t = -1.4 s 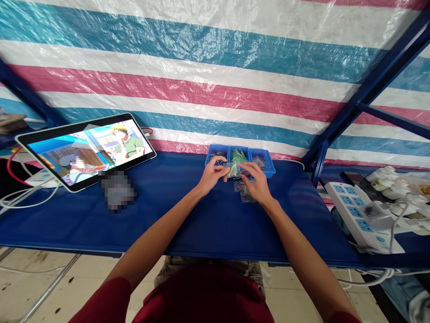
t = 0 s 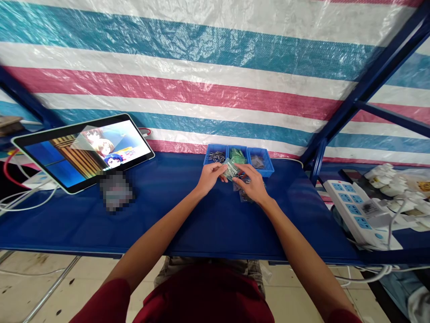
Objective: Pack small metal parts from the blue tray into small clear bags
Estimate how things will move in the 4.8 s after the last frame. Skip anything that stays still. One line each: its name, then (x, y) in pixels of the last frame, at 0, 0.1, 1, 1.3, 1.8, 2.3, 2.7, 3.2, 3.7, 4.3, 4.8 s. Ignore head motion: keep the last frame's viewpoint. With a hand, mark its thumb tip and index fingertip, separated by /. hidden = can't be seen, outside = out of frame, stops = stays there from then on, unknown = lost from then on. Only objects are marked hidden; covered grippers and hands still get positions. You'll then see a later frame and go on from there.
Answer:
small bag of green parts: (231, 171) (230, 170) (236, 158) (235, 158) (235, 158) (235, 158) hidden hidden hidden hidden hidden
right hand: (233, 178)/(232, 165) (231, 181)/(229, 168) (242, 154)/(237, 152) (237, 159)/(232, 158) (243, 182)/(243, 181) (242, 182)/(241, 183) (242, 174)/(239, 175) (242, 166)/(241, 167) (240, 171)/(241, 170) (238, 172)/(239, 172) (241, 170)/(240, 176)

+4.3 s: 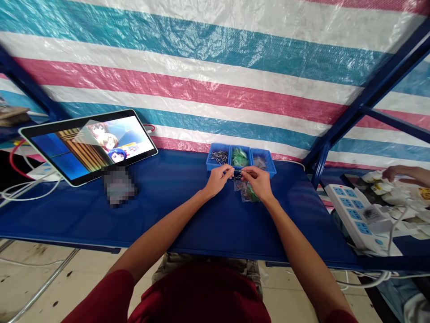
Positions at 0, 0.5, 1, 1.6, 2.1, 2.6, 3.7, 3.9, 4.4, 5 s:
left hand: (234, 169)/(234, 175) (237, 170)/(236, 171) (237, 169)/(233, 180) (237, 170)/(238, 171) (237, 171)/(236, 169) (237, 171)/(235, 167) (214, 153)/(219, 148) (220, 158)/(222, 154) (234, 178)/(232, 177) (233, 172)/(234, 174)
right hand: (241, 172)/(241, 172) (244, 169)/(242, 176) (240, 172)/(240, 170) (240, 172)/(239, 181) (244, 169)/(241, 172) (241, 172)/(239, 175) (244, 169)/(241, 172) (243, 170)/(241, 173) (246, 168)/(243, 172) (241, 172)/(239, 172)

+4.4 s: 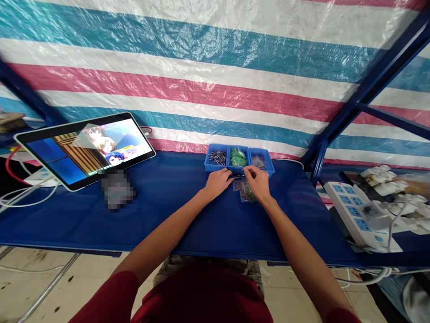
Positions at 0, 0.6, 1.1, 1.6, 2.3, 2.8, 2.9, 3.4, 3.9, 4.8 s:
small metal pin: (234, 178) (236, 172) (237, 171) (237, 171) (236, 171) (238, 169) (237, 170) (235, 174) (235, 170) hidden
left hand: (233, 178)/(231, 177) (232, 172)/(233, 175) (235, 172)/(234, 175) (234, 171)/(233, 176) (233, 169)/(233, 170) (235, 172)/(234, 169) (234, 172)/(231, 168) (235, 171)/(233, 166) (234, 169)/(234, 170) (224, 162)/(228, 161)

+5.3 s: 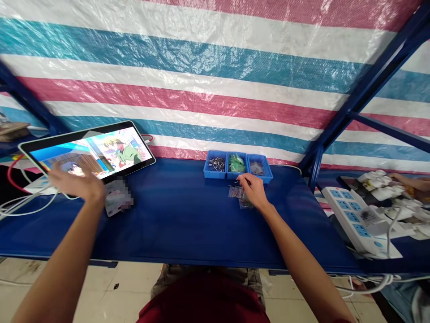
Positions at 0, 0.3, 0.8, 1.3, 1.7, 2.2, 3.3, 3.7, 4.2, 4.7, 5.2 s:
right hand: (240, 176)/(236, 182) (240, 175)/(237, 181) (241, 195)/(243, 189) (241, 193)/(243, 194) (240, 195)/(241, 191) (238, 189)/(240, 190) (238, 179)/(237, 182) (236, 178)/(239, 187) (237, 179)/(237, 182) (241, 175)/(240, 183) (238, 179)/(236, 180)

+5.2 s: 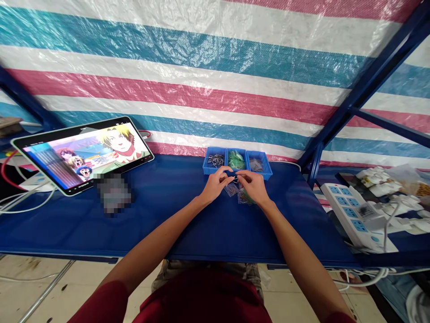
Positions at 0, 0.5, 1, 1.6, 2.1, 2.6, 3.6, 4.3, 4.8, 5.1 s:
small clear bag: (231, 190) (231, 190) (231, 190) (233, 181) (232, 179) (230, 180) (238, 175) (255, 163) (255, 163) hidden
left hand: (234, 177)/(233, 173) (233, 175)/(232, 174) (226, 173)/(225, 171) (230, 180)/(232, 183) (234, 177)/(232, 178) (231, 171)/(227, 183) (224, 168)/(225, 174) (228, 183)/(230, 184) (228, 173)/(229, 176) (231, 174)/(231, 174)
right hand: (238, 176)/(235, 176) (237, 175)/(237, 183) (241, 175)/(241, 181) (239, 174)/(236, 175) (236, 177)/(234, 181) (235, 181)/(230, 177) (242, 173)/(242, 178) (246, 171)/(243, 171) (236, 179)/(235, 179) (237, 176)/(236, 180)

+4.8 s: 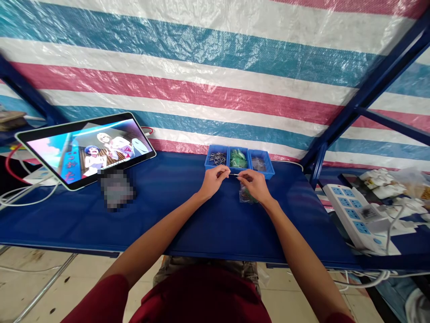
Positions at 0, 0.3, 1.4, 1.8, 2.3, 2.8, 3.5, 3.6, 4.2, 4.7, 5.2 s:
small bag of green parts: (249, 195) (249, 195) (249, 195) (249, 195) (249, 195) (249, 195) (249, 195) (249, 192) (244, 180) (237, 179) (240, 177)
left hand: (230, 171)/(230, 174) (233, 173)/(232, 172) (233, 174)/(236, 173) (234, 175)/(232, 170) (234, 176)/(234, 175) (219, 160)/(221, 154) (234, 182)/(238, 182) (233, 181)/(237, 181) (238, 179)/(240, 165) (237, 176)/(233, 175) (239, 179)/(236, 171)
right hand: (238, 177)/(237, 178) (238, 175)/(237, 178) (242, 172)/(239, 172) (235, 178)/(234, 179) (238, 174)/(239, 184) (244, 176)/(244, 179) (247, 189)/(246, 187) (248, 188)/(245, 188) (248, 173)/(242, 175) (245, 173)/(239, 174) (246, 171)/(240, 171)

